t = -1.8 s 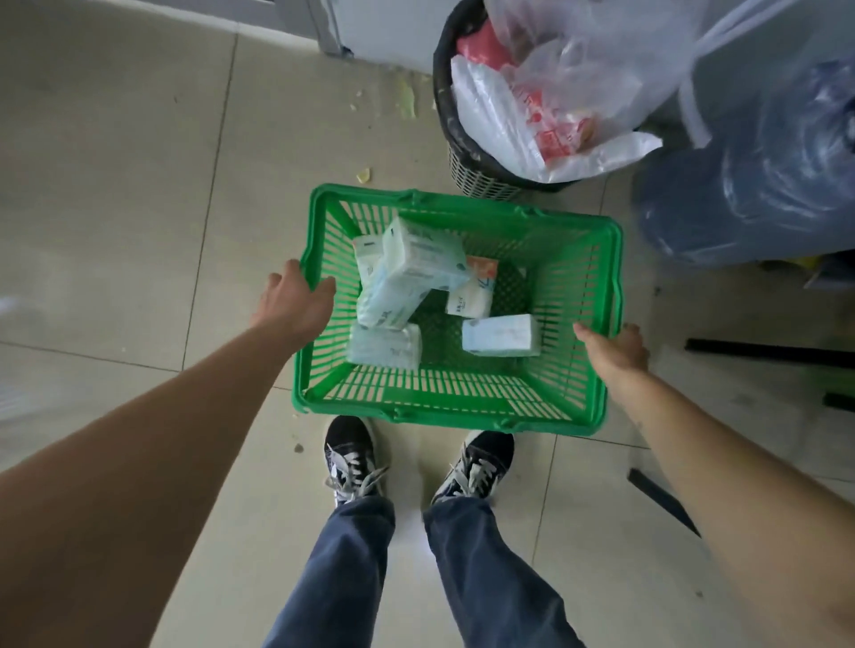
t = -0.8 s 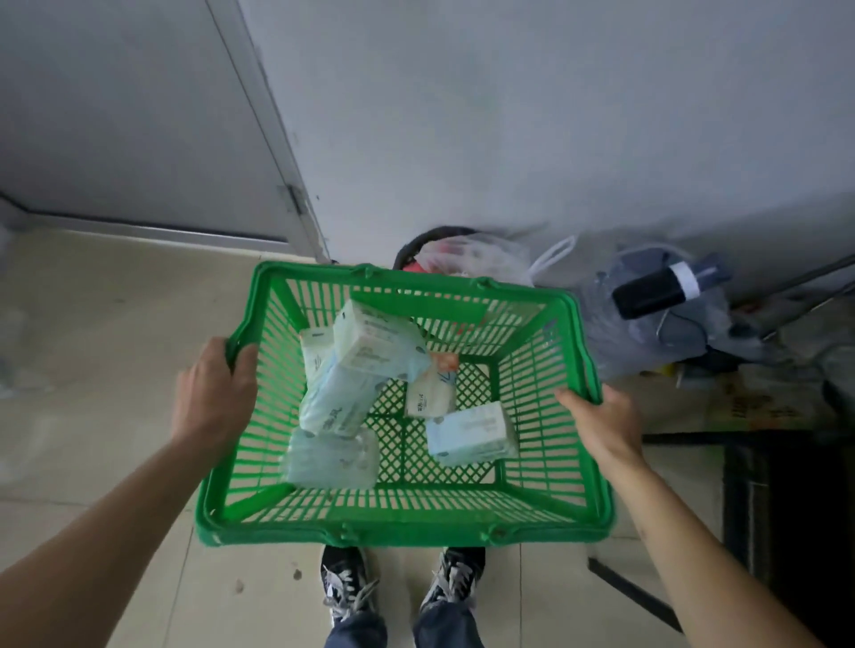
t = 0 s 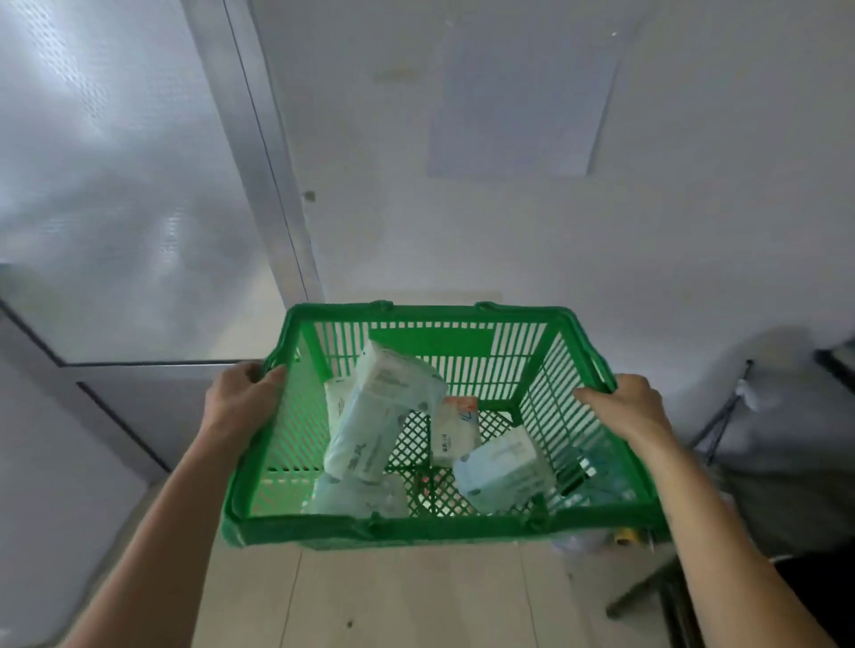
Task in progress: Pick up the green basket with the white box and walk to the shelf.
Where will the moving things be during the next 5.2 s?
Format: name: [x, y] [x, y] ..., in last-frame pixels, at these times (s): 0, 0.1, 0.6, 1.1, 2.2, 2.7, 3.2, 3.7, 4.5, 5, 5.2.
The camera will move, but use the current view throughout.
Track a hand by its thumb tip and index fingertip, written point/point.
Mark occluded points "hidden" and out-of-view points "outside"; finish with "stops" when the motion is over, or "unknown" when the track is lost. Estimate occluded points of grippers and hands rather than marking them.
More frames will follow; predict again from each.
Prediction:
green plastic shopping basket: [438, 428] [443, 420] [565, 436] outside hidden hidden hidden hidden hidden hidden hidden
white and pale blue tissue pack: [363, 436] [366, 428] [476, 410] outside hidden hidden hidden hidden hidden hidden hidden
white and pale blue tissue pack: [504, 470] [512, 467] [649, 544] outside hidden hidden hidden hidden hidden hidden hidden
white and pale blue tissue pack: [399, 378] [408, 367] [553, 359] outside hidden hidden hidden hidden hidden hidden hidden
white and pale blue tissue pack: [357, 497] [359, 487] [444, 470] outside hidden hidden hidden hidden hidden hidden hidden
small white tissue pack: [338, 399] [343, 386] [466, 353] outside hidden hidden hidden hidden hidden hidden hidden
orange and white tissue pack: [454, 430] [462, 424] [597, 458] outside hidden hidden hidden hidden hidden hidden hidden
left hand: [284, 367]/[279, 387] [292, 349]/[286, 370] [430, 297]/[417, 316] outside/[818, 469] unknown
right hand: [572, 391]/[589, 404] [590, 388]/[607, 403] [850, 508]/outside unknown

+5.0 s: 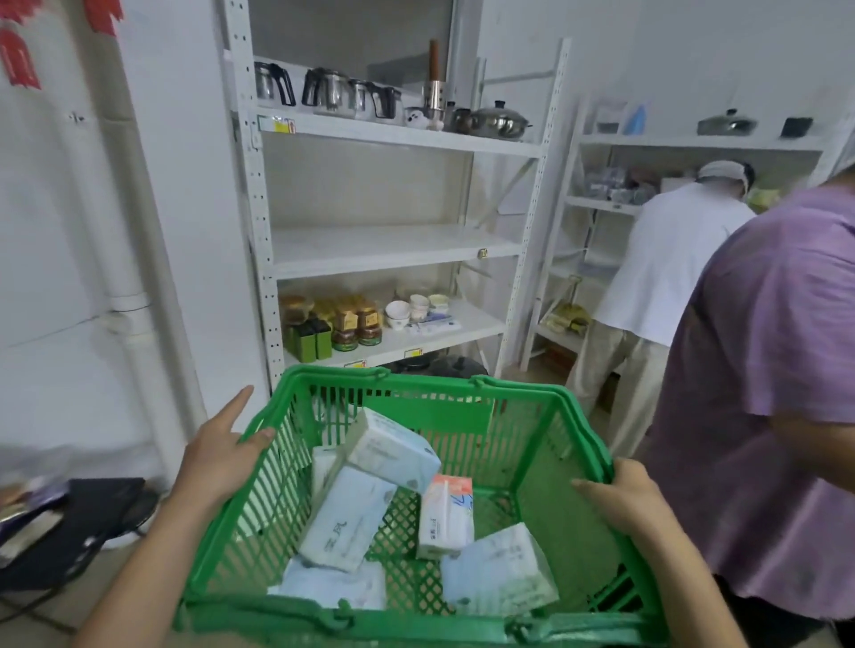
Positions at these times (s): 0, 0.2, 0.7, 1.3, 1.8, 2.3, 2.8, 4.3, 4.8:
green plastic shopping basket: [427, 505] [435, 445] [471, 364] [474, 304] [479, 288] [467, 291] [460, 299] [442, 441] [437, 450]
white and pale blue tissue pack: [347, 517] [371, 459] [423, 381] [436, 324] [446, 308] [433, 319] [427, 333] [420, 465] [417, 473]
white and pale blue tissue pack: [497, 572] [498, 509] [514, 424] [503, 354] [504, 333] [484, 329] [473, 336] [454, 460] [452, 469]
white and pale blue tissue pack: [393, 450] [411, 397] [457, 330] [461, 281] [469, 269] [453, 278] [446, 289] [430, 432] [428, 442]
white and pale blue tissue pack: [330, 585] [371, 482] [442, 373] [457, 304] [468, 284] [462, 293] [460, 302] [439, 447] [435, 458]
small white tissue pack: [325, 468] [353, 416] [412, 347] [428, 298] [439, 286] [425, 300] [419, 316] [410, 453] [409, 461]
orange and white tissue pack: [446, 516] [454, 467] [478, 399] [475, 341] [479, 325] [458, 328] [446, 339] [435, 458] [433, 468]
left hand: [275, 427]/[252, 385] [308, 387]/[289, 354] [369, 333]/[352, 332] [390, 290]/[382, 295] [405, 282]/[399, 290] [395, 296]/[387, 303] [393, 314]/[391, 322] [393, 469]/[392, 468] [389, 470]/[393, 471]
right hand: [570, 485]/[589, 484] [562, 438]/[578, 438] [559, 368]/[574, 370] [537, 311]/[548, 312] [531, 296]/[539, 298] [502, 298]/[507, 299] [485, 309]/[487, 310] [468, 437]/[465, 436] [461, 445]/[460, 443]

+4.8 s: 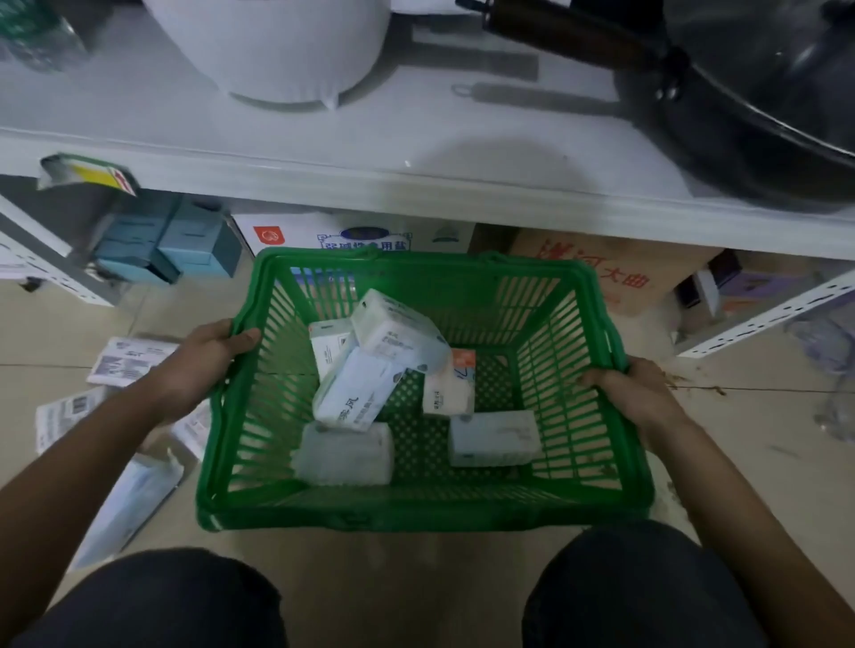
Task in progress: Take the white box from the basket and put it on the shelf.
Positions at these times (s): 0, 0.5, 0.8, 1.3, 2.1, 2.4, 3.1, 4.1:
green plastic shopping basket: [425, 390] [424, 411] stops
white and pale blue tissue pack: [355, 389] [358, 392] [358, 392] [363, 391] [351, 407] [351, 407] [356, 400] outside
white and pale blue tissue pack: [494, 438] [495, 442] [495, 442] [498, 463] [467, 469] [459, 474] [455, 424] hidden
white and pale blue tissue pack: [399, 331] [404, 359] stops
white and pale blue tissue pack: [343, 454] [342, 478] stops
left hand: [257, 331]/[265, 343] [261, 307]/[234, 277] [369, 353]/[355, 323] [375, 383]/[336, 383] [371, 393]/[350, 393] [369, 410]/[338, 386] [351, 436]/[351, 411] outside
right hand: [583, 383]/[584, 374] [574, 350]/[596, 302] [465, 409]/[475, 399] [465, 472]/[483, 438] [440, 447]/[456, 464] [441, 458]/[455, 469] [449, 446]/[456, 404] unknown

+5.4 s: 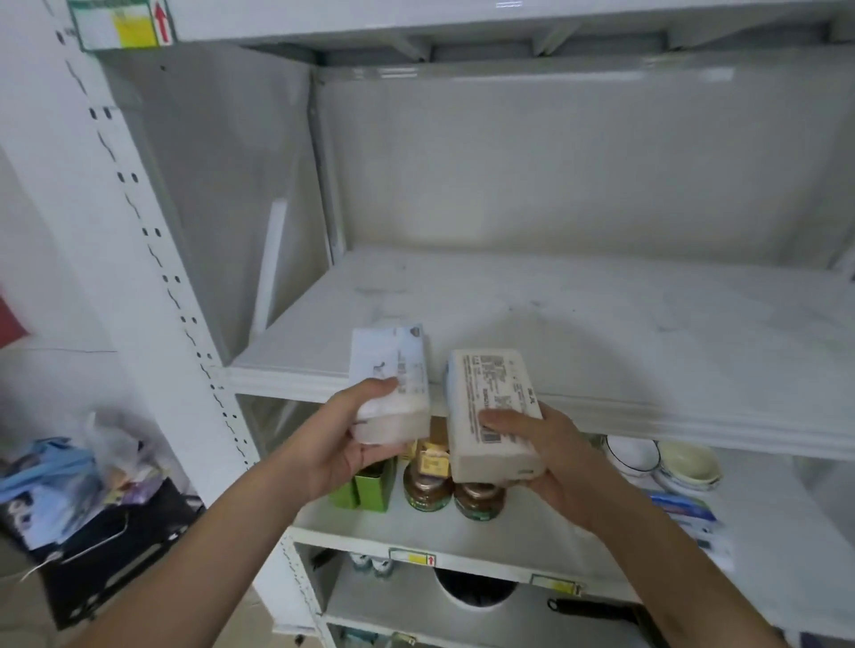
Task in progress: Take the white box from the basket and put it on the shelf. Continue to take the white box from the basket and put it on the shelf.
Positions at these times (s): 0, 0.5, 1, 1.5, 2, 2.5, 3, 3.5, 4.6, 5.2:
white and pale blue tissue pack: [390, 382] [362, 298] [368, 306] [373, 296] [391, 269] stops
white and pale blue tissue pack: [492, 414] [433, 317] [424, 309] [424, 299] [435, 271] stops
left hand: [398, 388]/[405, 388] [372, 303]/[374, 310] [374, 285]/[370, 304] [371, 322]/[368, 283] [392, 289]/[385, 258] [377, 293]/[361, 277] [407, 438]/[398, 413] outside outside outside
right hand: [471, 434]/[477, 403] [408, 315]/[433, 315] [404, 292]/[430, 302] [408, 328]/[432, 290] [423, 292]/[445, 263] [431, 303]/[464, 287] [510, 417]/[521, 399] outside outside outside

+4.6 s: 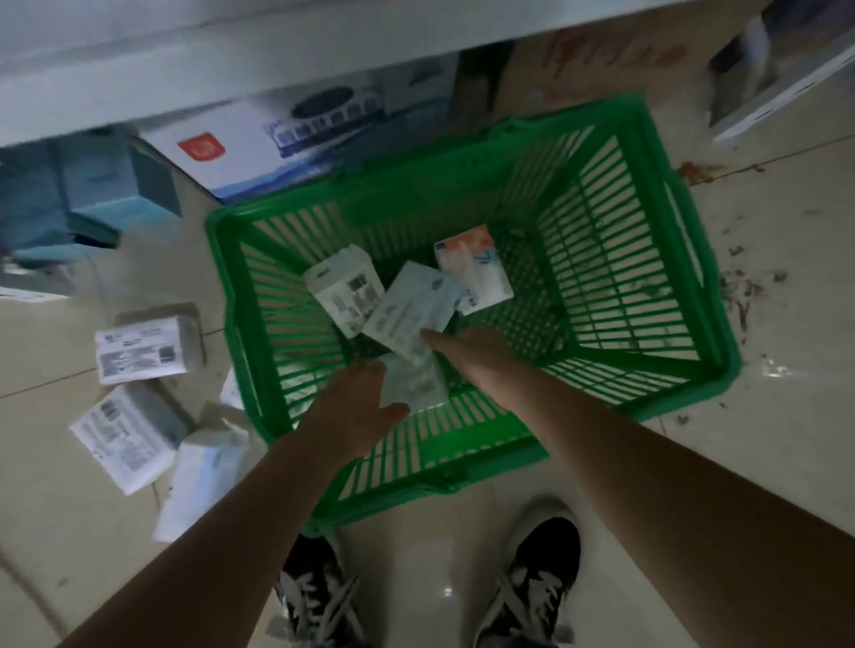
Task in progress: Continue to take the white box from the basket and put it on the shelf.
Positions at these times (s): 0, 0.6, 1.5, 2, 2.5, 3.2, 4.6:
white and pale blue tissue pack: [413, 310] [433, 316] [506, 356] [690, 379] hidden hidden hidden
white and pale blue tissue pack: [412, 382] [399, 393] [384, 412] [308, 442] hidden hidden hidden
left hand: [405, 400]/[379, 363] [405, 395]/[376, 359] [423, 445]/[390, 417] [451, 538]/[361, 431] unknown
right hand: [420, 336]/[441, 358] [426, 327]/[429, 325] [504, 372]/[490, 369] [545, 528]/[523, 353] unknown

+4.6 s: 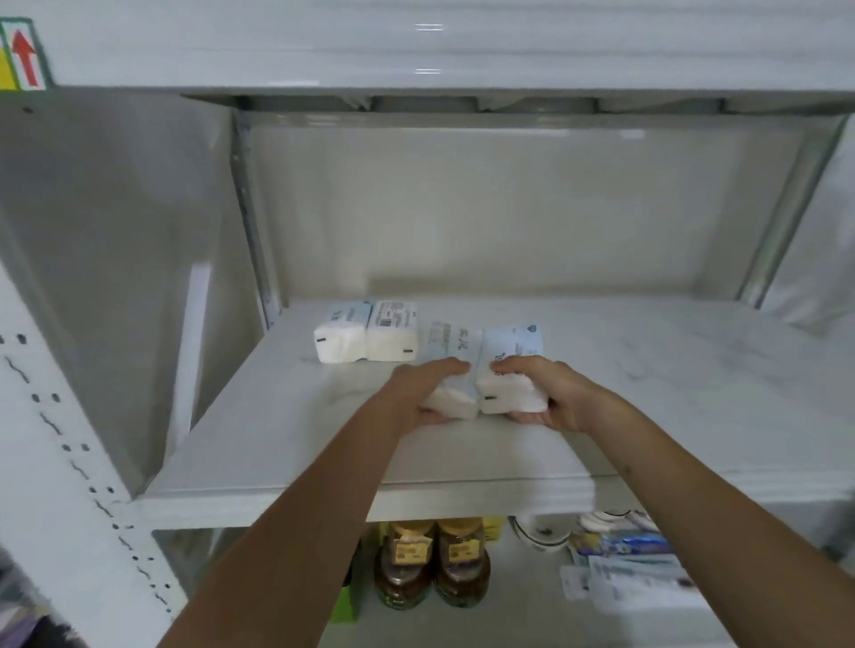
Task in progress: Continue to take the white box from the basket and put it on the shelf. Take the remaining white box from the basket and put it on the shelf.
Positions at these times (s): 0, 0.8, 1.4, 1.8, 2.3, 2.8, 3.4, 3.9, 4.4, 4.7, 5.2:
white and pale blue tissue pack: [512, 369] [529, 357] [504, 334] [498, 329] [495, 330] [495, 330] hidden hidden hidden hidden hidden
white and pale blue tissue pack: [449, 367] [463, 359] [453, 334] [448, 329] [445, 330] [445, 330] hidden hidden hidden hidden hidden
left hand: [474, 366]/[454, 373] [472, 384]/[456, 364] [452, 345]/[426, 333] [445, 345]/[422, 328] [491, 436]/[477, 396] outside outside outside outside outside outside
right hand: [490, 371]/[496, 373] [525, 388]/[534, 355] [500, 362]/[510, 337] [497, 359]/[511, 340] [534, 434]/[557, 415] outside outside outside outside outside outside

